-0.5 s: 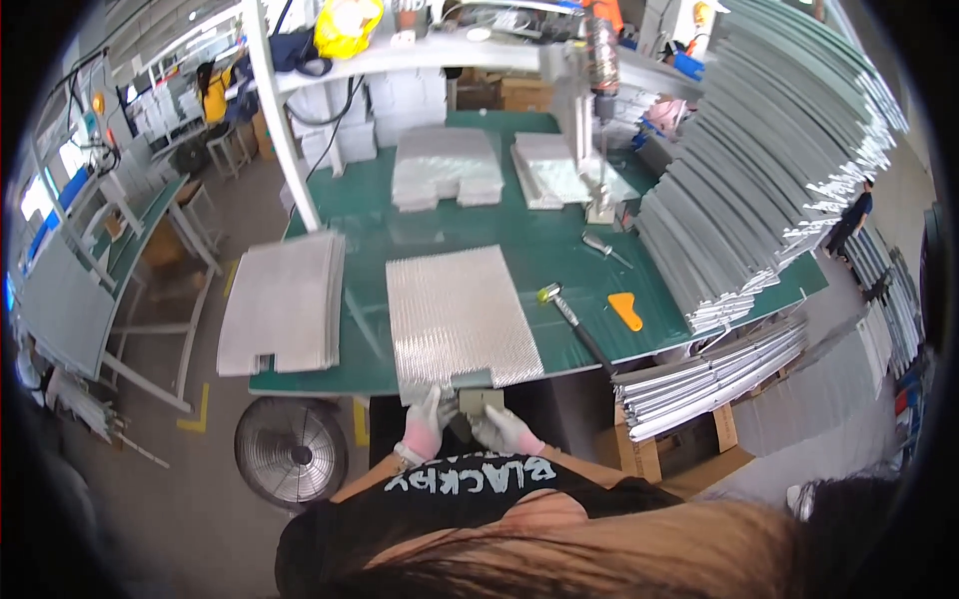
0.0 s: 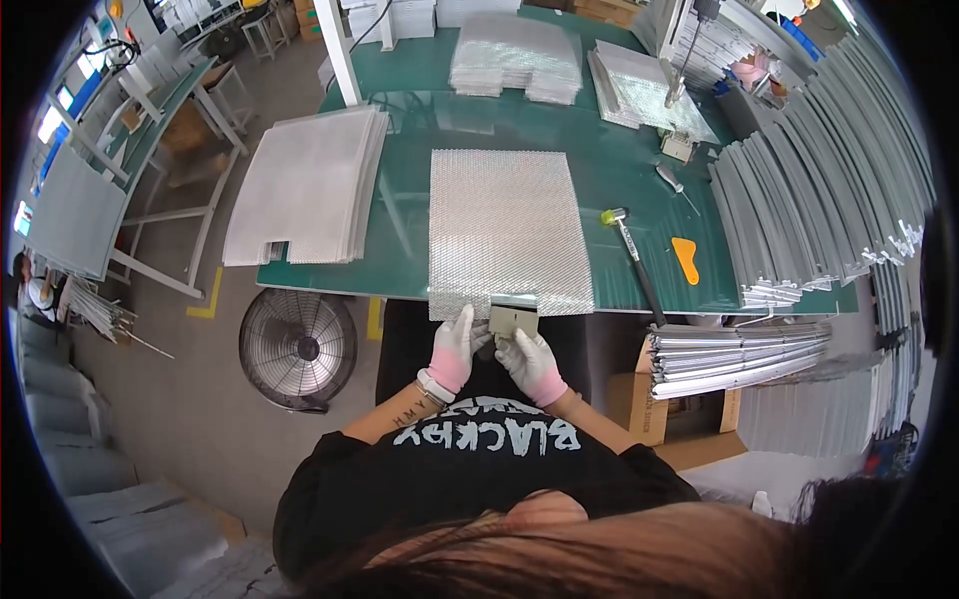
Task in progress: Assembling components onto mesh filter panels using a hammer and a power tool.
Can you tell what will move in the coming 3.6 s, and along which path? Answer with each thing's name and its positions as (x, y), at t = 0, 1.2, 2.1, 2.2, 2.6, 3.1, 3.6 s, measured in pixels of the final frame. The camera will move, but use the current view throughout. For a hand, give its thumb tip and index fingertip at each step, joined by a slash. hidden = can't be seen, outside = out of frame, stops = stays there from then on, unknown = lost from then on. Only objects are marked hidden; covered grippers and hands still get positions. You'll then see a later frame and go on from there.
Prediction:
silver mesh filter panel: (506, 234) (503, 239) (514, 268) (515, 268) (515, 264) (514, 251) (522, 236)
small gray-green rectangular latch: (512, 322) (504, 323) (546, 351) (546, 351) (541, 345) (525, 323) hidden
left hand: (466, 306)/(477, 312) (483, 323)/(498, 328) (548, 327)/(562, 289) (548, 328)/(562, 290) (545, 321)/(559, 286) (521, 310)/(547, 271) (520, 308)/(554, 275)
right hand: (519, 330)/(509, 325) (534, 317)/(525, 319) (566, 327)/(559, 323) (567, 328)/(559, 324) (566, 319)/(552, 317) (546, 303)/(532, 300) (540, 291)/(534, 288)

